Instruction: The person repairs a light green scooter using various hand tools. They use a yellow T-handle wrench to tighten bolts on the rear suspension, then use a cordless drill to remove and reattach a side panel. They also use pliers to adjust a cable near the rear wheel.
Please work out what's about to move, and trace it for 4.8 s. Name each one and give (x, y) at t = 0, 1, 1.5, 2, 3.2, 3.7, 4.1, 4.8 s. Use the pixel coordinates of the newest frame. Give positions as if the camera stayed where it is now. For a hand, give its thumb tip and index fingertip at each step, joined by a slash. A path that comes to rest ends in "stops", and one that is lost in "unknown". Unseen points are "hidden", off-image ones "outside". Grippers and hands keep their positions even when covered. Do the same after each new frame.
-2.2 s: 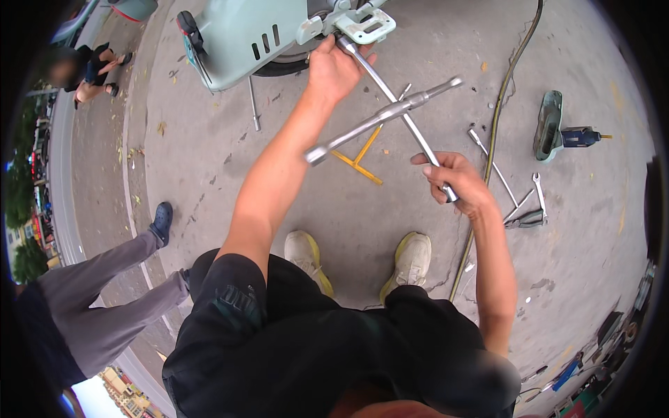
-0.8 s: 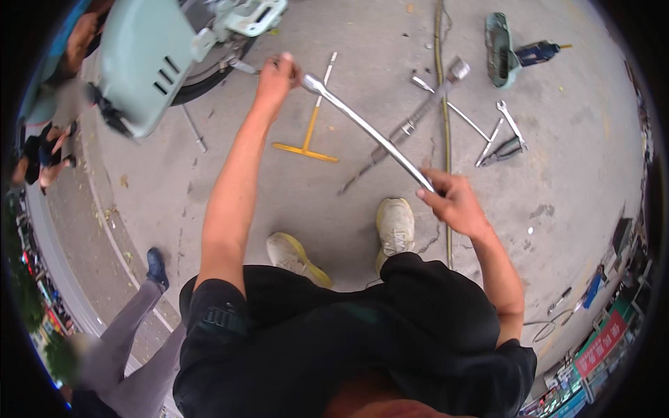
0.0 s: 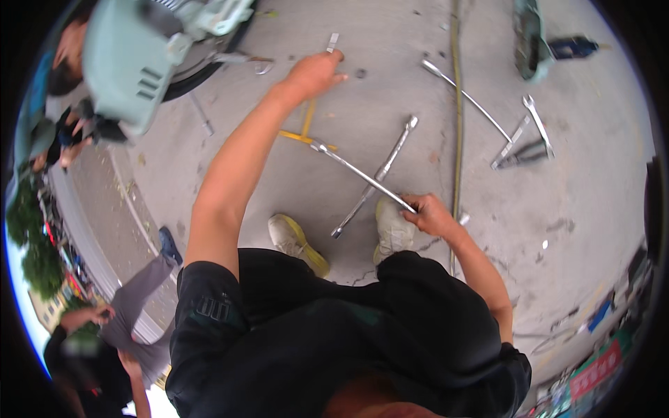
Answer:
silver four-way cross wrench: (374, 183) (264, 191) (268, 193) (281, 187) (273, 196) (283, 191) (295, 192) (245, 190)
left hand: (348, 80)/(340, 67) (297, 202)/(299, 194) (295, 217)/(289, 204) (291, 214)/(288, 206) (297, 219)/(292, 203) (295, 214)/(294, 201) (306, 209)/(300, 196) (249, 171)/(239, 156)
right hand: (407, 214)/(403, 204) (218, 27)/(228, 19) (224, 29)/(234, 23) (227, 35)/(232, 24) (245, 24)/(241, 14) (237, 30)/(247, 17) (389, 74)/(391, 65) (461, 113)/(471, 98)

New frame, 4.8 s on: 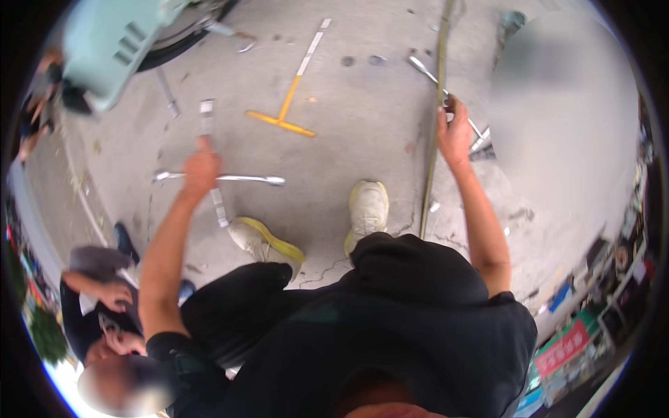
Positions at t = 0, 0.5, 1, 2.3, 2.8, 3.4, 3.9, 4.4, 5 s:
silver four-way cross wrench: (212, 178) (133, 107) (149, 97) stops
yellow T-handle wrench: (296, 82) (296, 82) (293, 87) (153, 66) hidden hidden hidden hidden hidden
dark-handled pliers: (483, 154) (483, 154) (483, 154) (483, 154) (483, 154) (391, 88) outside outside outside
left hand: (214, 158)/(204, 142) (123, 92)/(118, 87) (286, 115)/(277, 105) (171, 109)/(173, 95) (242, 108)/(250, 95) outside outside outside outside
right hand: (440, 109)/(450, 97) (443, 175)/(457, 165) (419, 139)/(433, 123) (327, 178)/(330, 153) (497, 166)/(496, 142) (400, 116)/(389, 98) outside outside outside

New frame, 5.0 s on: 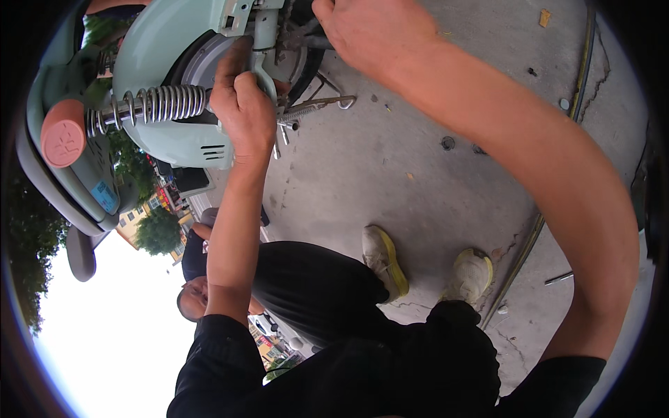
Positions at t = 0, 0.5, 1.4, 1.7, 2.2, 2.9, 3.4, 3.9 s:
dark-handled pliers: (310, 34) (325, 81) (389, 36) outside outside outside (546, 245) (562, 316)
left hand: (247, 74)/(248, 42) (240, 66)/(248, 55) (270, 31)/(249, 39) (267, 42)/(246, 49) (260, 43)/(237, 44) (257, 44)/(244, 40) (259, 32)/(251, 28) (254, 14)/(262, 23)
right hand: (343, 22)/(353, 9) (353, 103)/(378, 109) (426, 78)/(430, 35) outside outside (376, 14)/outside (524, 260)/(524, 243) (565, 317)/(564, 310)

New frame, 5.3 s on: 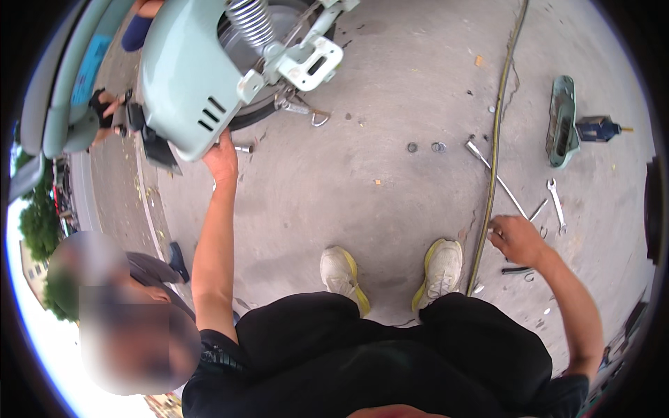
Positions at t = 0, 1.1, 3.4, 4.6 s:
dark-handled pliers: (517, 271) (517, 271) (517, 271) (475, 210)
left hand: (224, 121)/(216, 119) (216, 114)/(201, 117) (351, 46)/(368, 37) (372, 53)/(372, 48)
right hand: (493, 237)/(494, 230) (469, 244)/(467, 239) (514, 269)/(530, 260) (470, 200)/(468, 207)

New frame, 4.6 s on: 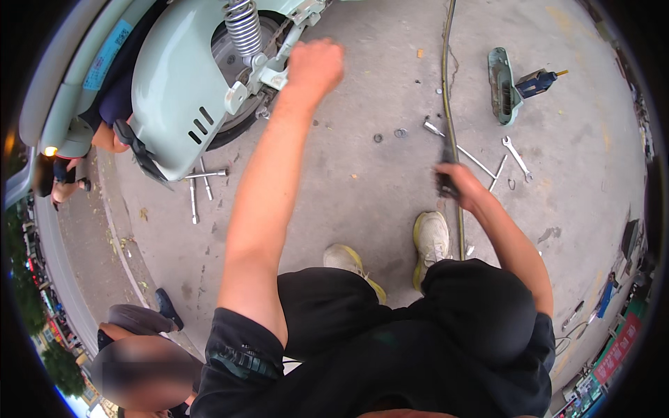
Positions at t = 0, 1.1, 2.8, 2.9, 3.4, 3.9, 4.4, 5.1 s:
dark-handled pliers: (446, 176) (394, 130) hidden hidden (360, 76) (372, 57) (405, 107) (376, 56)
left hand: (333, 59)/(332, 56) (327, 66)/(314, 73) (337, 67)/(324, 75) (335, 72)/(324, 79) (329, 73)/(323, 70) (316, 132)/(300, 83) (319, 117)/(301, 74) (306, 24)/(303, 23)
right hand: (439, 170)/(439, 176) (381, 142)/(382, 150) (383, 98)/(380, 94) (381, 95)/(376, 94) (371, 106)/(372, 99) (378, 86)/(374, 86) (418, 124)/(420, 124) (387, 92)/(369, 86)

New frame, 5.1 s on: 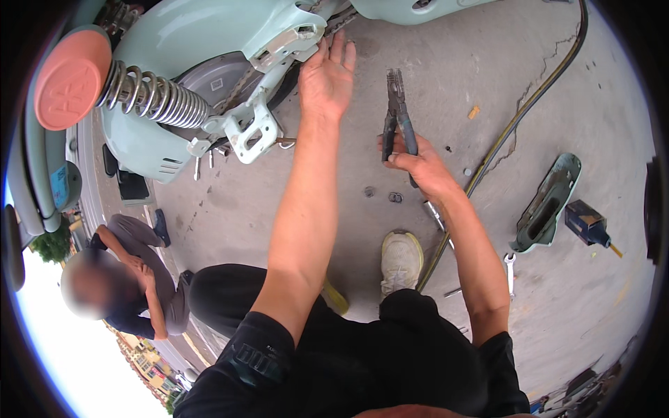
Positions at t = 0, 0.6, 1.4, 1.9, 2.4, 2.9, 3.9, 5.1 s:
dark-handled pliers: (397, 113) (384, 75) (373, 64) (366, 55) (367, 59) (366, 56) (369, 59) (353, 56)
scooter drive chain: (337, 23) (345, 30) (341, 34) (339, 38) (341, 42) (339, 39) stops
left hand: (320, 37)/(323, 31) (339, 38)/(333, 34) (329, 42)/(333, 38) (330, 40)/(333, 40) (333, 38)/(334, 37) (331, 41)/(336, 40) (331, 41)/(337, 39) (323, 46)/(336, 44)
right hand: (394, 159)/(384, 135) (383, 117)/(376, 99) (376, 100)/(367, 74) (372, 91)/(361, 53) (370, 95)/(357, 56) (385, 82)/(367, 36) (386, 86)/(366, 41) (377, 78)/(371, 49)

